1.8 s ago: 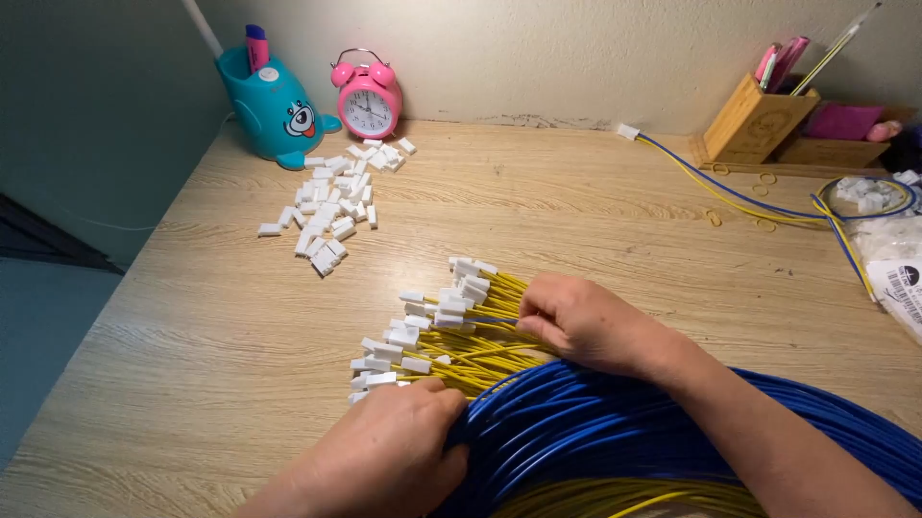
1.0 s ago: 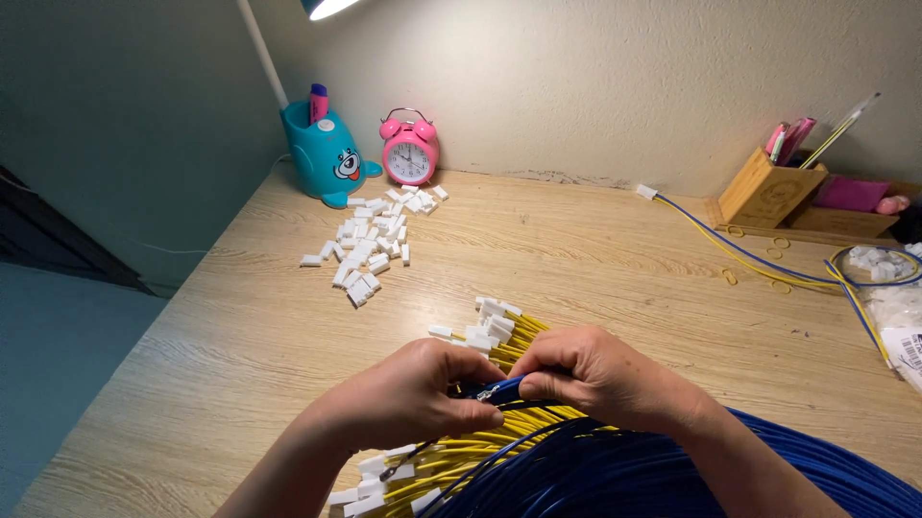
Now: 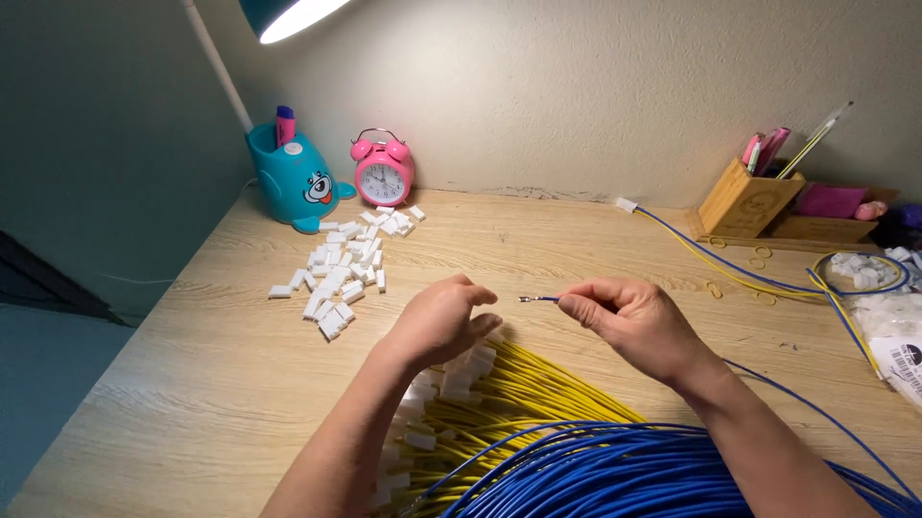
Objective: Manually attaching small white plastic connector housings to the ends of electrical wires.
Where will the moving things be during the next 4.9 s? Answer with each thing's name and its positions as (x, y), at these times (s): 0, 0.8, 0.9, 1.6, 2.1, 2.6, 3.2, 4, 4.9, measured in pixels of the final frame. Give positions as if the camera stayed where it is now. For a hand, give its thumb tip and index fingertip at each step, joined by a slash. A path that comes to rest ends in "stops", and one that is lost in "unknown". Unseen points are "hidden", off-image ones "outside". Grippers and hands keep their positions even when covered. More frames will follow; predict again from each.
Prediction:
blue wire with metal terminal: (771, 383) (743, 350) (742, 349) (731, 347) (730, 347) (727, 348) (715, 344) stops
yellow wire with white connector: hidden hidden hidden hidden hidden (575, 353) (529, 302) (529, 309) (536, 317)
left hand: (491, 322)/(492, 301) (500, 347)/(503, 342) (501, 346)/(500, 343) (476, 333)/(478, 333) (479, 328)/(483, 327) (482, 305)/(492, 298) (496, 298)/(503, 286) (494, 301)/(500, 280) (491, 305)/(499, 283)
right hand: (566, 303)/(555, 300) (553, 307)/(546, 303) (552, 309)/(546, 305) (549, 311)/(543, 308) (551, 309)/(545, 307) stops

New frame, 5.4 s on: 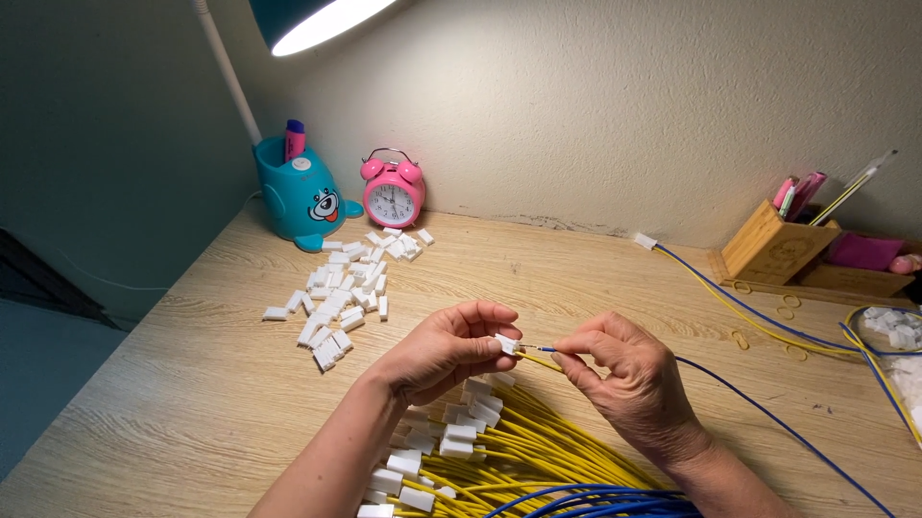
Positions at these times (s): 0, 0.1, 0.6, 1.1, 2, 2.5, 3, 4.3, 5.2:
blue and yellow wire pair with white connector: (778, 329) (778, 329) (778, 329) (778, 329) (778, 329) (795, 334) (784, 333) (721, 366) (722, 367)
blue wire with metal terminal: (756, 403) (757, 403) (757, 398) (760, 399) (757, 419) (684, 392) (668, 379) (564, 359) (565, 359)
yellow wire with white connector: (547, 364) (548, 364) (548, 362) (545, 359) (535, 362) (625, 405) (615, 392) (619, 402) (620, 399)
left hand: (502, 347)/(511, 321) (502, 346)/(510, 321) (503, 346)/(510, 320) (505, 347)/(511, 323) (515, 360)/(519, 348) (504, 340)/(513, 326) (508, 335)/(516, 323) (511, 351)/(515, 321) (504, 346)/(517, 317)
right hand: (556, 355)/(556, 355) (558, 354)/(556, 352) (559, 350)/(558, 352) (558, 350)/(555, 352) (545, 360)/(541, 363) (659, 252)/(653, 250) (666, 263)/(669, 269) (553, 342)/(565, 355) (553, 344)/(567, 356)

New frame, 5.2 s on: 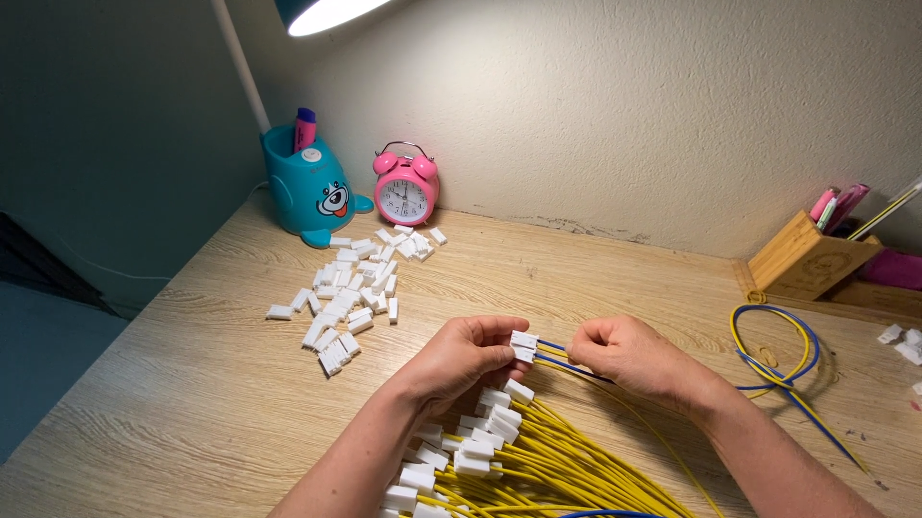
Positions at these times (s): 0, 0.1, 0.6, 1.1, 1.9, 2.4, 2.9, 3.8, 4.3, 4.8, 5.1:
blue and yellow wire pair with white connector: (752, 387) (751, 387) (752, 386) (752, 389) (801, 383) stops
blue wire with metal terminal: (583, 371) (583, 371) (583, 371) (551, 354) (678, 397) (785, 376) (841, 477) stops
yellow wire with white connector: (641, 417) (641, 417) (641, 417) (639, 419) (644, 426) (689, 421) (575, 356) stops
blue wire with metal terminal: hidden hidden hidden hidden hidden hidden outside (772, 431) (805, 442) (805, 443) (797, 433)
yellow wire with white connector: hidden hidden hidden hidden hidden hidden (571, 422) (577, 422) (584, 422) stops
left hand: (517, 354)/(530, 323) (517, 354)/(531, 323) (513, 353)/(528, 323) (511, 352)/(524, 316) (509, 346)/(520, 316) (534, 394)/(538, 366) (533, 390)/(536, 389) (528, 378)/(546, 370) (534, 380)/(547, 364) (546, 374)/(548, 366) (539, 384)/(546, 360)
right hand: (569, 354)/(583, 367) (569, 355)/(583, 369) (570, 354)/(584, 368) (554, 375)/(556, 374) (586, 317)/(585, 301) (616, 332)/(627, 310) outside (601, 358)/(591, 349) (588, 368)/(587, 377) (590, 377)/(591, 387) (588, 386)/(587, 386)

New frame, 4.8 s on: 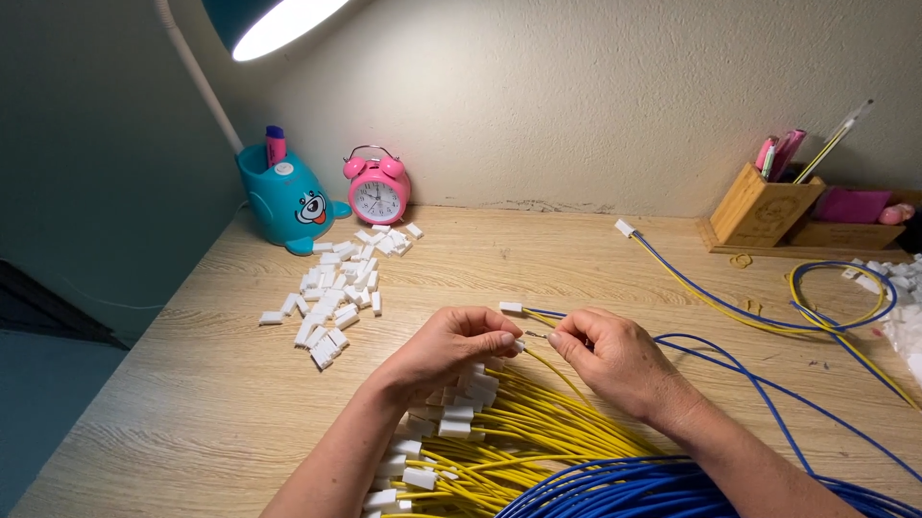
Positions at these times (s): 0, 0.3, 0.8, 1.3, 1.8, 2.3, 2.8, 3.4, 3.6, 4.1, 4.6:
blue wire with metal terminal: (738, 363) (730, 354) (725, 345) (724, 348) (730, 352) (718, 358) (714, 362) (719, 368) (720, 358) (729, 349) (729, 349)
yellow wire with white connector: (562, 378) (560, 377) (558, 377) (539, 368) (532, 363) (531, 356) (526, 355) (522, 350) (530, 332) (584, 385) (584, 385)
left hand: (517, 339)/(520, 333) (512, 349)/(518, 327) (510, 350)/(517, 336) (507, 346)/(511, 334) (507, 348)/(512, 334) (511, 344)/(515, 333) (510, 348)/(514, 337) (515, 351)/(518, 338) (519, 345)/(524, 316) (507, 358)/(504, 365) (483, 372)/(491, 369)
right hand: (557, 337)/(560, 346) (556, 345)/(556, 345) (549, 344)/(558, 347) (547, 349)/(561, 360) (544, 354)/(557, 367) (539, 352)/(549, 362) (534, 352)/(542, 361) (530, 344)/(538, 358) (541, 329)/(541, 340) (576, 319)/(566, 310) (536, 376)/(546, 387)

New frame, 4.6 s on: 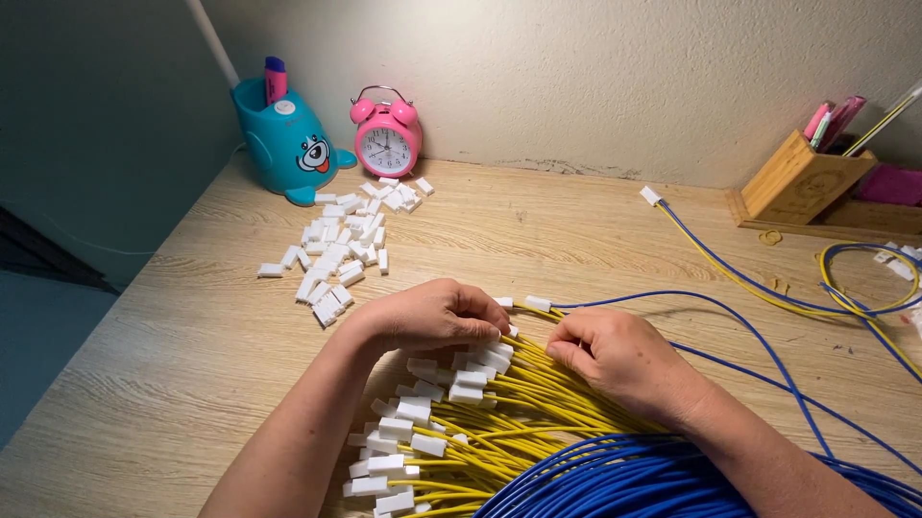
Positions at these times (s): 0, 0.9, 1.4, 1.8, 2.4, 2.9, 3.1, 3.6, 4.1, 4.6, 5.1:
blue wire with metal terminal: hidden hidden (487, 516) (478, 489) (760, 337) (775, 340) (774, 337) (781, 334) (784, 336) (788, 335) (783, 342)
yellow wire with white connector: (533, 342) (568, 341) (568, 343) (573, 336) (579, 341) (583, 338) (582, 338) (546, 309) (543, 310) (542, 312) (534, 310)
left hand: (498, 337)/(505, 334) (511, 293)/(519, 298) (513, 300)/(519, 300) (505, 298)/(520, 292) (506, 299)/(523, 286) (509, 297)/(526, 287) (511, 288)/(522, 283) (511, 296)/(518, 282) (515, 298)/(518, 282) (517, 301)/(521, 284) (520, 307)/(525, 291)
right hand: (552, 344)/(562, 356) (502, 470)/(505, 457) (487, 497)/(507, 491) (494, 473)/(511, 469) (569, 307)/(563, 306) (571, 296)/(566, 298) (567, 307)/(566, 304) (563, 310)/(563, 306) (561, 310)/(561, 310) (561, 310)/(562, 312) (545, 309)/(548, 316)

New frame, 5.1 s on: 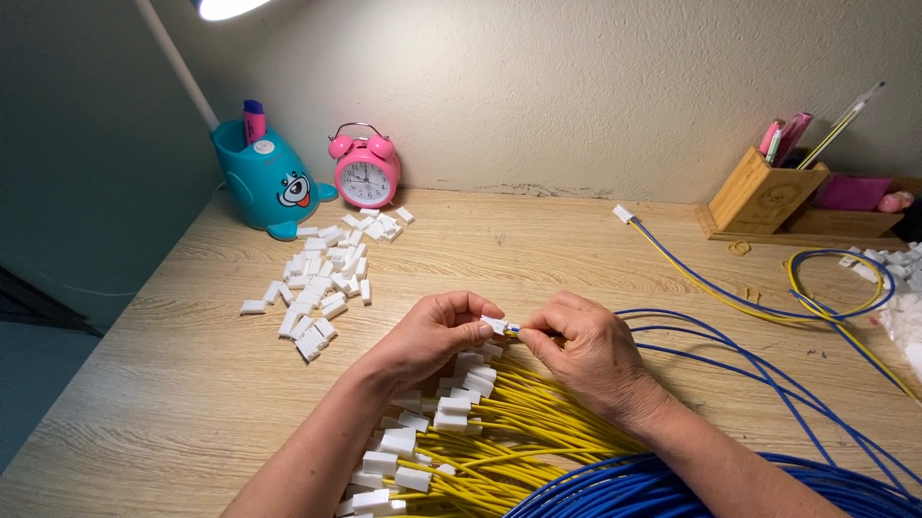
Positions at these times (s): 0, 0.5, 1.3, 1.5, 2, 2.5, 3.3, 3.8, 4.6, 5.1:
yellow wire with white connector: hidden hidden hidden (514, 335) (515, 343) (519, 341) (554, 371) (542, 360) (519, 344) (526, 354)
blue wire with metal terminal: hidden hidden hidden hidden hidden hidden outside (507, 438) (688, 346) (702, 338)
right hand: (523, 333)/(527, 339) (519, 332)/(523, 339) (535, 361)/(523, 364) (524, 358)/(528, 356) (519, 344)/(530, 355) (524, 346)/(533, 349) outside/(522, 510) (532, 420)/(528, 435) (532, 347)/(528, 348) (554, 347)/(555, 350)

